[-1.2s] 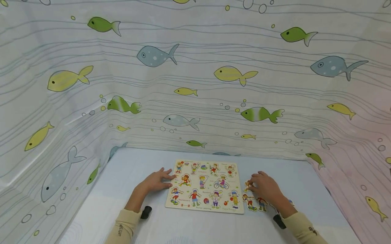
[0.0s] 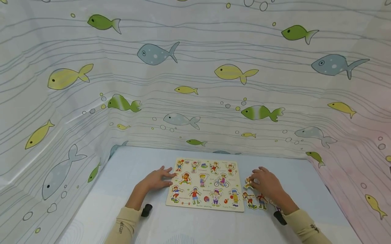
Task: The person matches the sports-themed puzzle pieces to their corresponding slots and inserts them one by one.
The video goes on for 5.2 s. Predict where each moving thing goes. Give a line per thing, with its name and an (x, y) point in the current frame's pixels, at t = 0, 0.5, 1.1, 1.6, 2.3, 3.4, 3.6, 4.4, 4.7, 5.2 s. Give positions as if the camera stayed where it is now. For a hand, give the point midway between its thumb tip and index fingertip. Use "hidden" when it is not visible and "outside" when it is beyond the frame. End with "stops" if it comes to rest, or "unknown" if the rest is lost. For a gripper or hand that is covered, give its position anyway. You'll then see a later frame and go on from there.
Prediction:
running child puzzle piece: (250, 182) (245, 181) (234, 179) (224, 179) (214, 178) (198, 176) (194, 177) (187, 178) stops
right hand: (247, 185) (243, 184) (231, 181) (221, 181) (210, 178) (193, 176) (190, 177) (183, 179) stops

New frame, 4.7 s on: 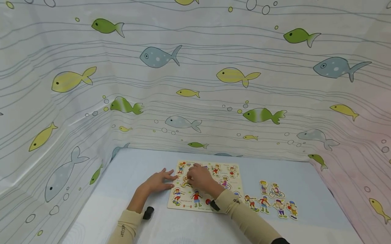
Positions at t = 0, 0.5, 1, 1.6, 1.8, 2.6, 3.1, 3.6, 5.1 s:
right hand: (184, 182) (183, 182) (183, 182) (189, 179) (191, 180) (199, 183) (205, 183) (213, 186) (242, 184)

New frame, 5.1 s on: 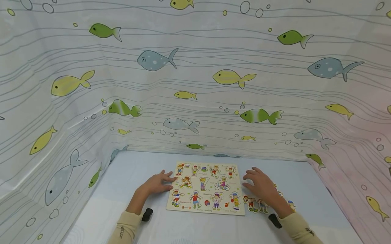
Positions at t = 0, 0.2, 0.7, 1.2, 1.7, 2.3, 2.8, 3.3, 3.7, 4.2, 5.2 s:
standing blond child puzzle piece: (261, 187) (261, 187) (261, 187) (261, 187) (262, 187) (262, 187) (258, 184) (254, 181) (246, 181) (237, 181) (227, 181)
right hand: (240, 184) (243, 184) (252, 185) (257, 188) (259, 190) (259, 191) (256, 186) (251, 183) (242, 183) (233, 184) (223, 183)

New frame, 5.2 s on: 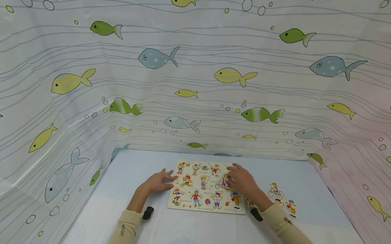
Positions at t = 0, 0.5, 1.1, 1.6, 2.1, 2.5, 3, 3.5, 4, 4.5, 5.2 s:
standing blond child puzzle piece: (227, 180) (222, 180) (215, 179) (211, 180) (206, 181) stops
right hand: (224, 182) (219, 181) (211, 180) (206, 181) (202, 182) (201, 183) (200, 184) (202, 184) (207, 183) (211, 184) (217, 185)

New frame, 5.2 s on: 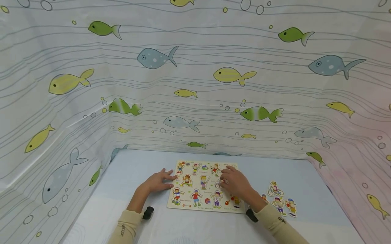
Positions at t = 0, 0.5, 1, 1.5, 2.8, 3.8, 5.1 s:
right hand: (217, 184) (222, 184) (227, 184) (233, 185) (251, 184) (260, 185) (271, 191)

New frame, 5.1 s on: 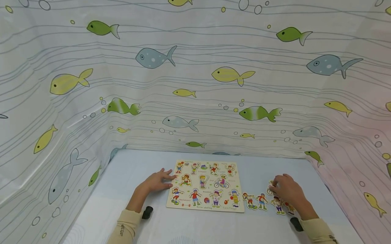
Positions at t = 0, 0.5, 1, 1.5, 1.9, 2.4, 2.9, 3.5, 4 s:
child on bicycle puzzle piece: (273, 188) (273, 188) (270, 186) (265, 182) (261, 181) (256, 180) (248, 179) (241, 180) (236, 179)
right hand: (270, 191) (270, 191) (267, 188) (262, 185) (259, 183) (252, 182) (245, 181) (237, 181) (232, 181)

